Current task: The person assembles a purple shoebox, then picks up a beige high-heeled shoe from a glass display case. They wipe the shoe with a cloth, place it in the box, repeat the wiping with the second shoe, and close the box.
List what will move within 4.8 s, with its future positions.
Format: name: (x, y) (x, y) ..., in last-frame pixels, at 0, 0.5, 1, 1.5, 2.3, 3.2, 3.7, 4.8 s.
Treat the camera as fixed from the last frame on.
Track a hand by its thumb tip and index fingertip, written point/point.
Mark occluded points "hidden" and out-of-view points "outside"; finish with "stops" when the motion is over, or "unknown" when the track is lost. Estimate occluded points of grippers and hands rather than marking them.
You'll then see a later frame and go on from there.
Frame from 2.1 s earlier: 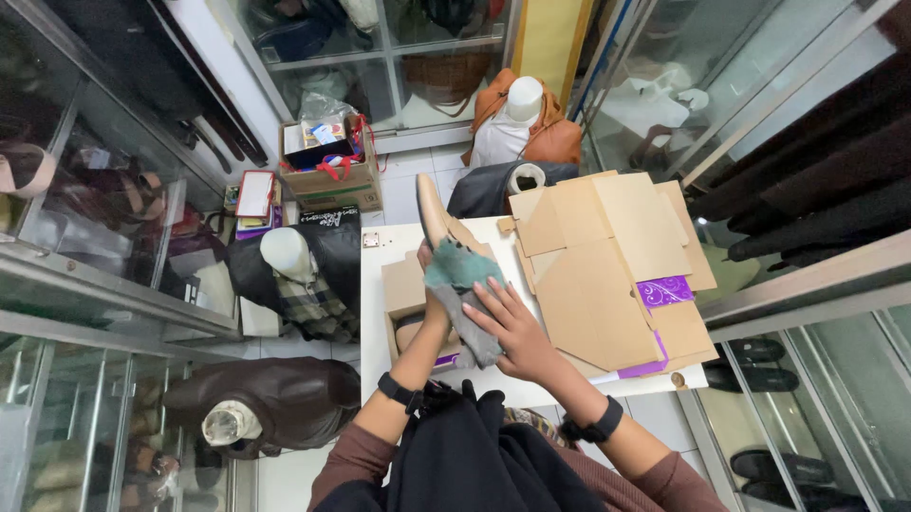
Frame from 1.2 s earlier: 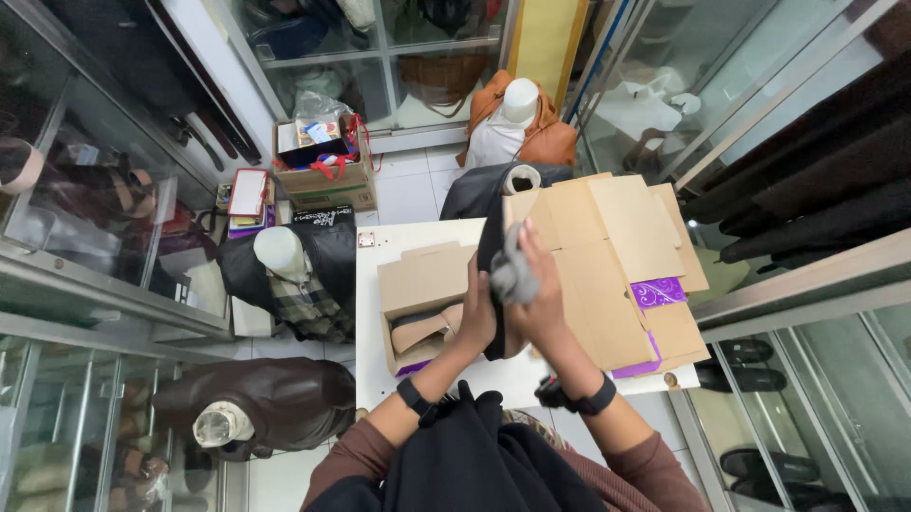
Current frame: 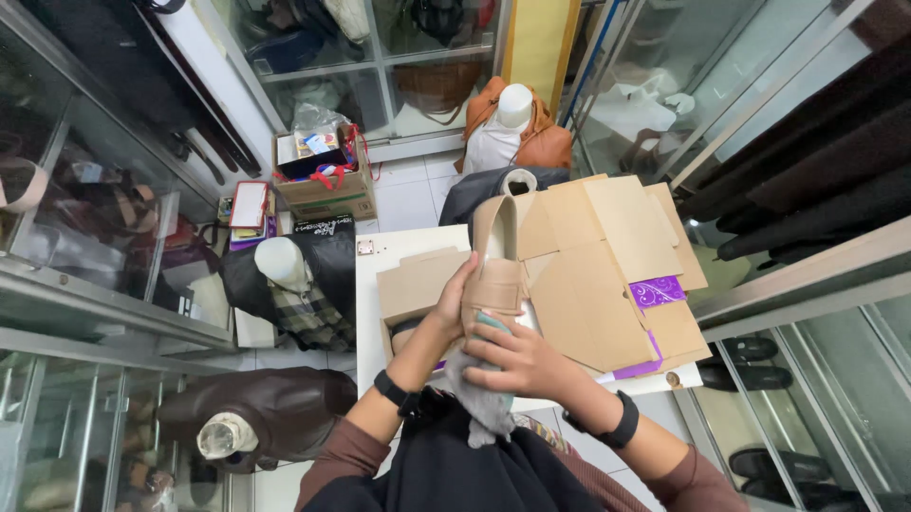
beige high-heeled shoe: (492, 277) (504, 275) (507, 295) (506, 293) (456, 241) (471, 297) (416, 319) (405, 321)
gray and teal cloth: (481, 377) (507, 286) (529, 267) (545, 285) (488, 371) (478, 306) (520, 313) (453, 352)
left hand: (472, 254)/(513, 273) (497, 286)/(476, 252) (501, 296)/(489, 267) (499, 301)/(490, 266) (431, 236)/(481, 230) (477, 296)/(448, 249) (387, 326)/(454, 301) (428, 322)/(417, 318)
right hand: (483, 375)/(468, 371) (496, 298)/(516, 248) (518, 281)/(534, 226) (513, 296)/(513, 245) (465, 352)/(462, 315) (485, 265)/(482, 220) (528, 302)/(534, 289) (435, 363)/(429, 309)

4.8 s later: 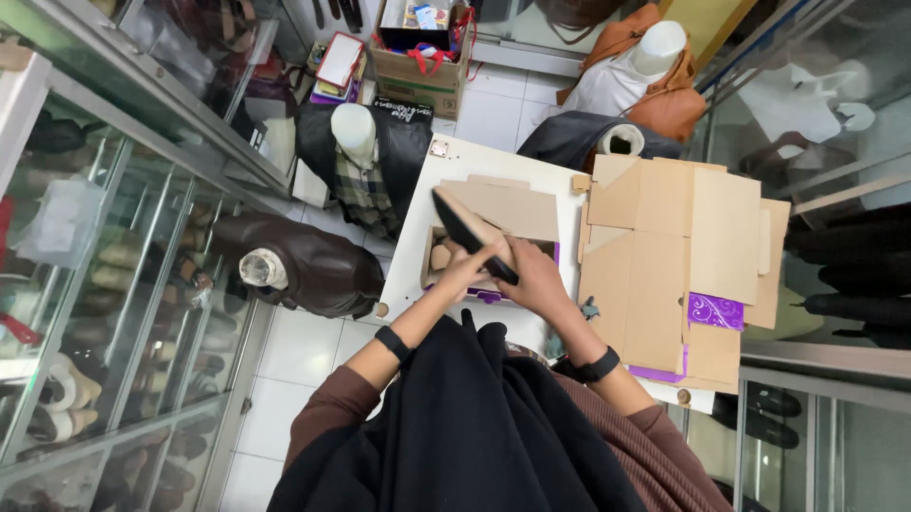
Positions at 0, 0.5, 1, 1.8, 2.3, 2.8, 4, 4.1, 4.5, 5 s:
beige high-heeled shoe: (474, 236) (506, 261) (492, 264) (482, 276) (488, 273) (491, 276) (501, 282) (501, 282) (501, 282) hidden
beige high-heeled shoe: (450, 257) (450, 257) (450, 257) (494, 253) (500, 252) (500, 252) (500, 252) (500, 252) (500, 252) hidden
purple shoebox: (492, 253) (492, 253) (492, 253) (492, 253) (492, 253) (492, 253) (505, 253) (503, 261) (508, 269) (515, 270)
left hand: (495, 247)/(483, 237) (448, 264)/(446, 251) (454, 257)/(461, 240) (457, 268)/(456, 247) (468, 284)/(465, 260) (473, 289)/(464, 279) (452, 245)/(442, 227) (454, 237)/(440, 227) (429, 201)/(452, 213) (482, 303)/(490, 275)
right hand: (491, 289)/(506, 235) (542, 286)/(530, 255) (530, 288)/(517, 260) (508, 298)/(495, 273) (511, 284)/(497, 266) (504, 294)/(498, 266) (557, 264)/(571, 261) (561, 263)/(578, 260) (613, 244)/(582, 243) (514, 307)/(515, 274)

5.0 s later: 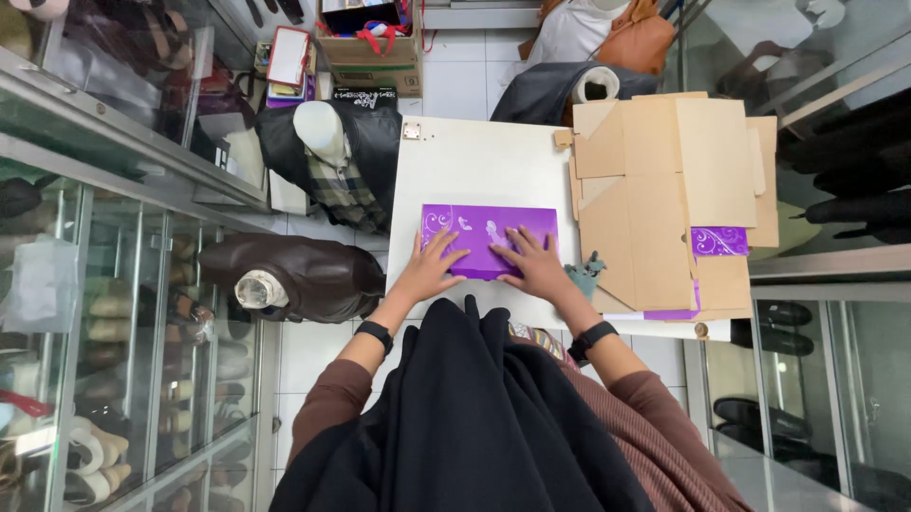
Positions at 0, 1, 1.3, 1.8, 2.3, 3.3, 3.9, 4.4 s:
purple shoebox: (488, 242) (489, 232) (488, 231) (485, 229) (487, 226) (488, 226) (492, 224) (495, 223)
left hand: (466, 281)/(468, 251) (472, 274)/(475, 262) (482, 276)/(475, 259) (472, 274)/(476, 264) (480, 272)/(471, 259) (450, 263)/(457, 252) (472, 257)/(485, 239) (480, 259)/(488, 241)
right hand: (498, 278)/(493, 245) (502, 261)/(499, 239) stops

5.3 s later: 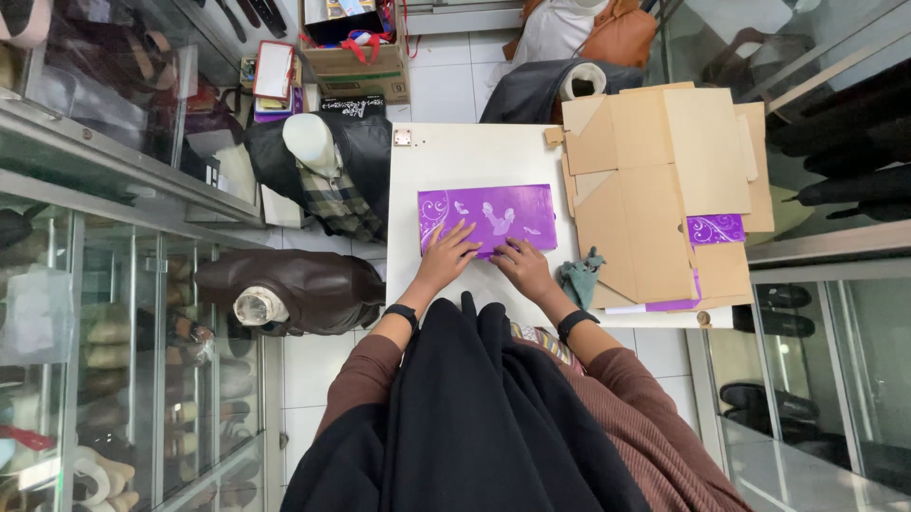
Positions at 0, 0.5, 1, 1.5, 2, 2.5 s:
left hand: (476, 254)/(478, 246) (481, 260)/(479, 245) (480, 259)/(481, 247) (482, 259)/(481, 246) (478, 259)/(478, 247) (406, 226)/(410, 220)
right hand: (498, 263)/(491, 254) (495, 260)/(492, 248) (493, 258)/(491, 247) (498, 259)/(492, 249) (494, 259)/(491, 252) (540, 235)/(547, 238)

